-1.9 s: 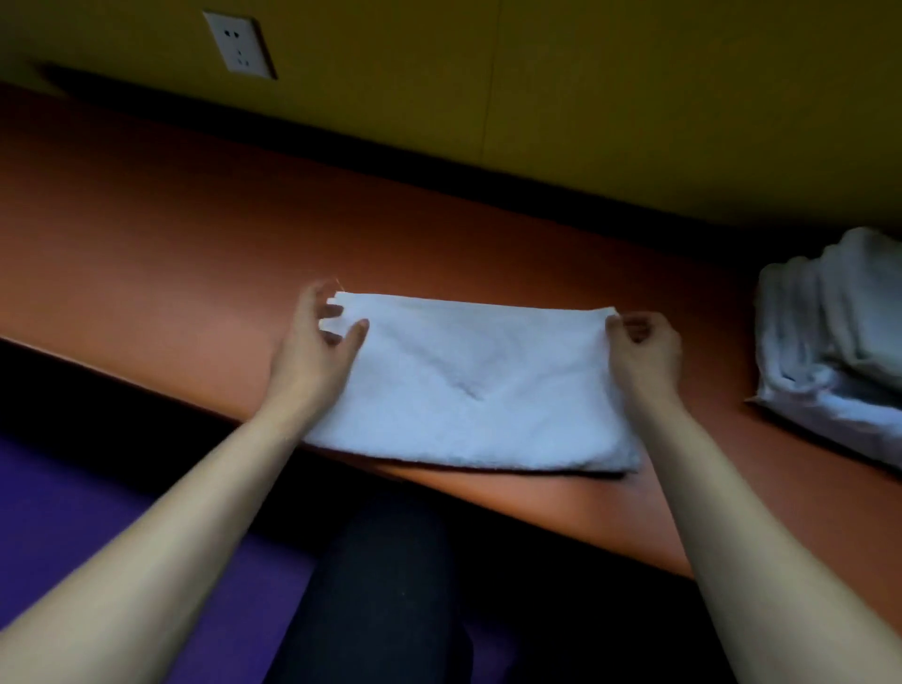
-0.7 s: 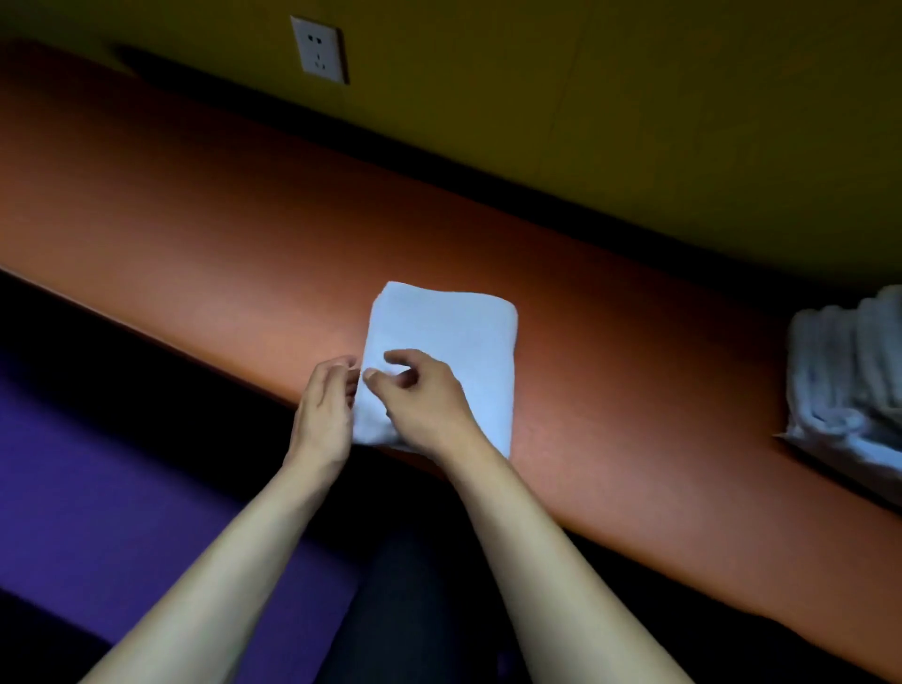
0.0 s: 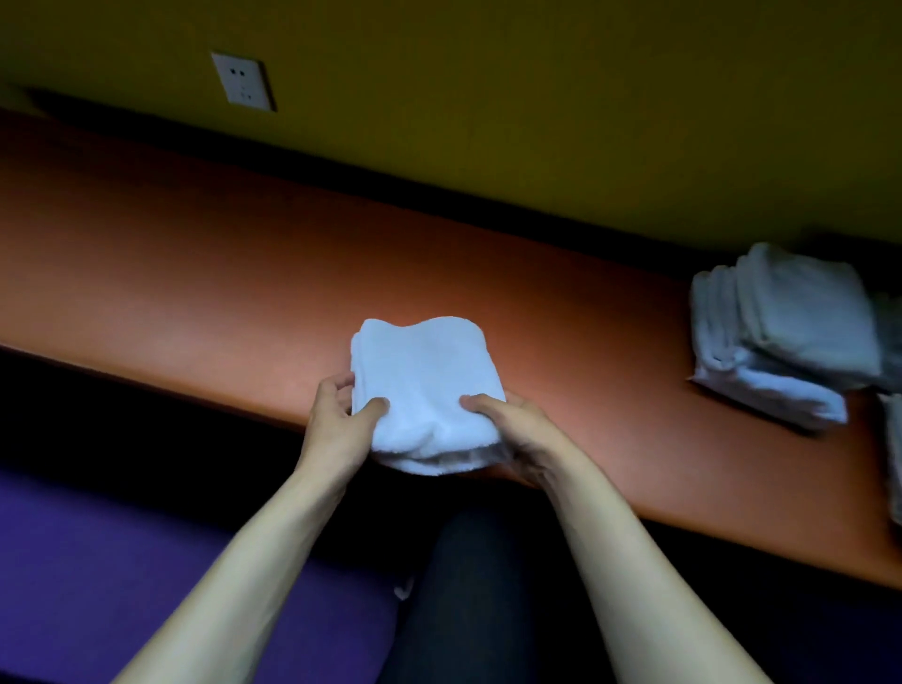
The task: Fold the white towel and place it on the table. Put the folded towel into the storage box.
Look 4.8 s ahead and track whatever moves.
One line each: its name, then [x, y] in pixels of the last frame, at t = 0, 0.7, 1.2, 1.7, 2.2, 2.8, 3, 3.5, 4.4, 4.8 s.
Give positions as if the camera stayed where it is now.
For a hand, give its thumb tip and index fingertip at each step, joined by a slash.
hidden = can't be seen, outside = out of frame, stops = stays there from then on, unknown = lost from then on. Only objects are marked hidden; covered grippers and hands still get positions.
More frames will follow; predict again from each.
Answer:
white towel: [427, 391] [689, 459] outside outside outside outside outside stops
towel stack with cream top: [782, 331] [782, 331] [782, 331] [782, 331] [782, 331] [782, 331] [782, 331] [796, 332] outside outside
left hand: [385, 403]/[362, 376] [653, 467]/[627, 405] [885, 545]/[886, 476] outside outside outside outside/[881, 293] [831, 314]/[802, 280] outside outside
right hand: [462, 403]/[460, 400] [748, 502]/[737, 479] outside outside outside outside outside [860, 312]/[886, 286] outside outside

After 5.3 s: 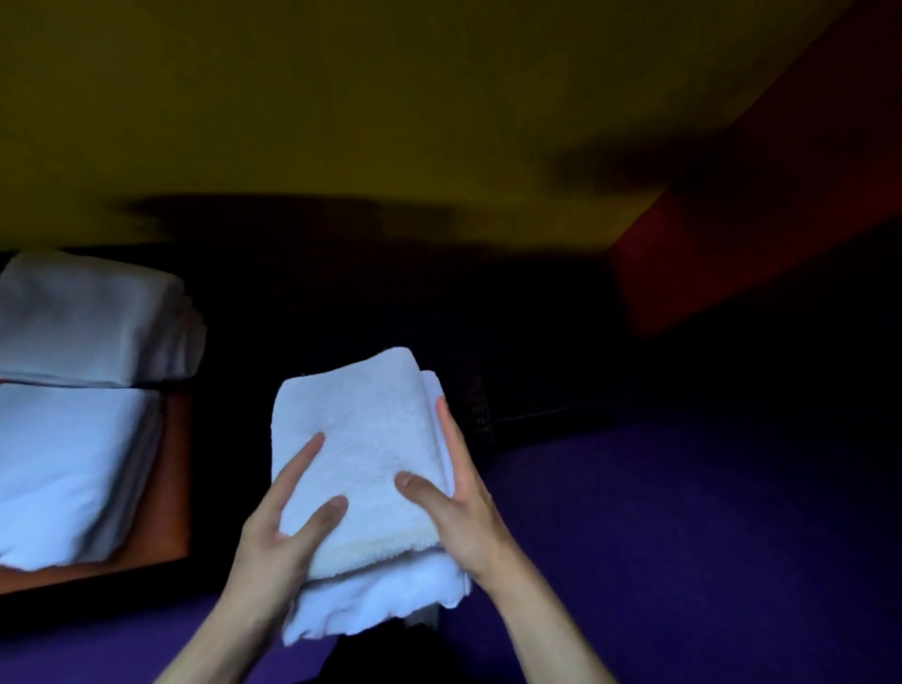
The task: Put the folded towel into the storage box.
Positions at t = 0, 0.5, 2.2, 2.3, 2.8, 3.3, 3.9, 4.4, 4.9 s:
towel stack with cream top: [366, 487] [511, 468] [558, 363] [559, 362] [565, 365] stops
stack of white towels: [70, 475] [70, 475] [70, 475] [70, 475] [70, 475] [70, 475] [70, 475] [136, 447] [153, 479]
left hand: [345, 499]/[329, 437] [520, 479]/[504, 434] [559, 375]/[555, 356] [557, 377]/[552, 354] [571, 360]/[562, 335] [462, 363]/[438, 336] [86, 489]/[59, 467] [10, 490]/outside [42, 529]/[1, 506]
right hand: [397, 479]/[439, 399] [553, 461]/[567, 409] [574, 379]/[572, 351] [574, 374]/[572, 348] [586, 349]/[584, 317] [478, 330]/[463, 286] [160, 455]/[132, 410] [52, 507]/[66, 437] [85, 506]/[109, 428]

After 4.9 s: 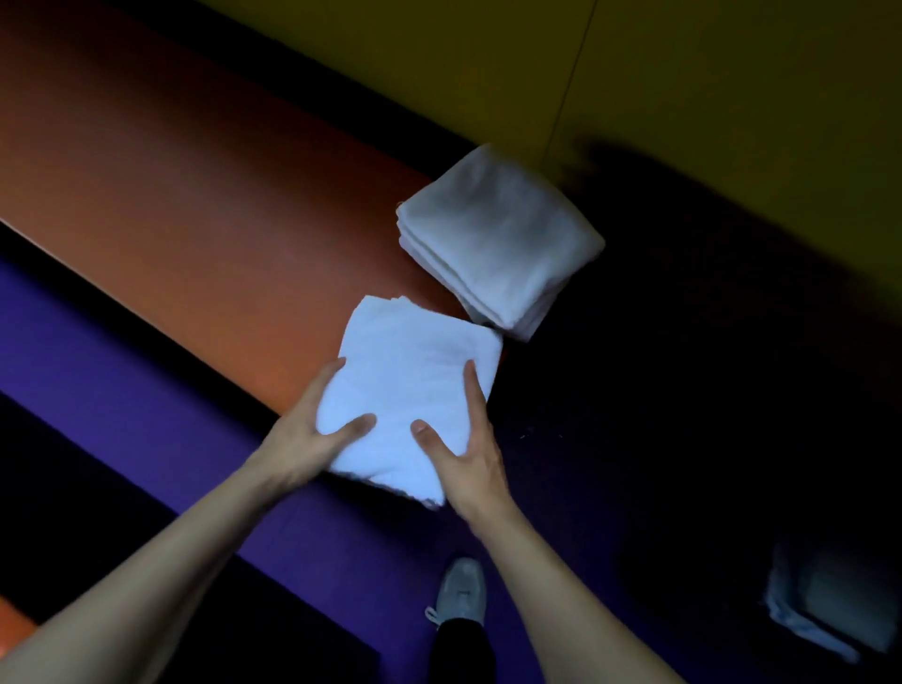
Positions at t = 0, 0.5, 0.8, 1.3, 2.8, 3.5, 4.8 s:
white towel: [499, 231] [499, 231] [499, 231] [499, 231] [499, 231] [499, 231] [477, 218]
stack of white towels: [409, 395] [478, 448] [658, 539] outside [800, 564] [800, 564] hidden
stack of white towels: [499, 268] [499, 268] [499, 268] [499, 268] [499, 268] [499, 268] [486, 250]
left hand: [373, 415]/[344, 357] [457, 486]/[424, 416] [660, 578]/[605, 490] [899, 681]/[861, 593] [882, 614]/[860, 565] [718, 533]/[705, 470] [498, 270]/[477, 248]
right hand: [414, 421]/[473, 360] [513, 470]/[546, 400] [696, 568]/[736, 504] outside outside [786, 495]/[805, 430] [512, 235]/[508, 201]

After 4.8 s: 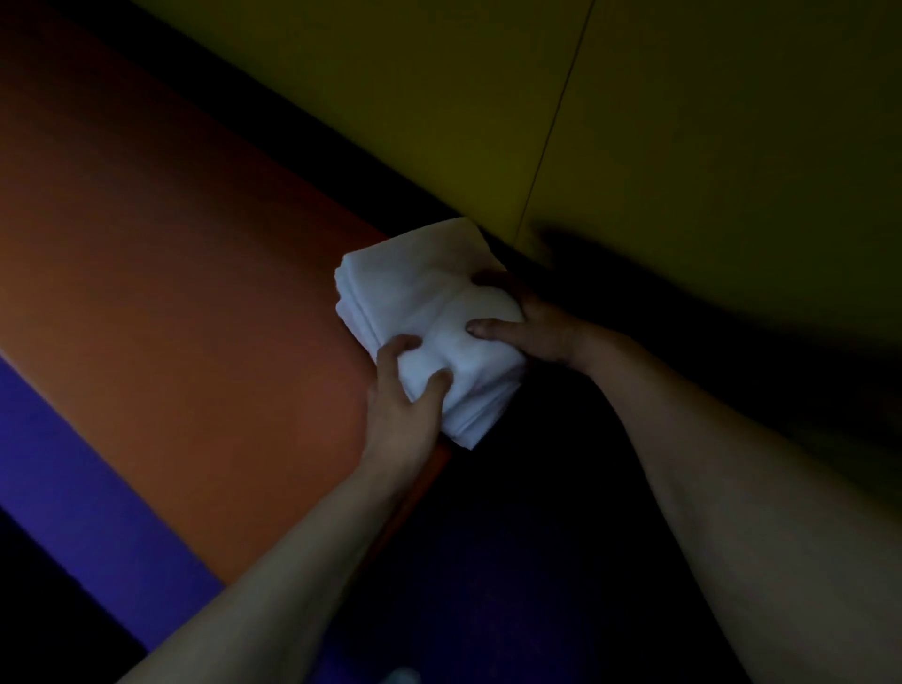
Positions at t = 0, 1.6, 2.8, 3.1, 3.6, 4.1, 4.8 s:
white towel: [427, 299] outside outside outside outside stops
stack of white towels: [434, 338] outside [757, 679] [765, 680] [765, 680] [765, 680] hidden
dark woven box lid: hidden hidden hidden hidden hidden [714, 683] outside
left hand: [443, 368]/[421, 337] outside outside outside outside outside/[706, 635] outside
right hand: [467, 323]/[471, 278] outside outside outside outside outside outside

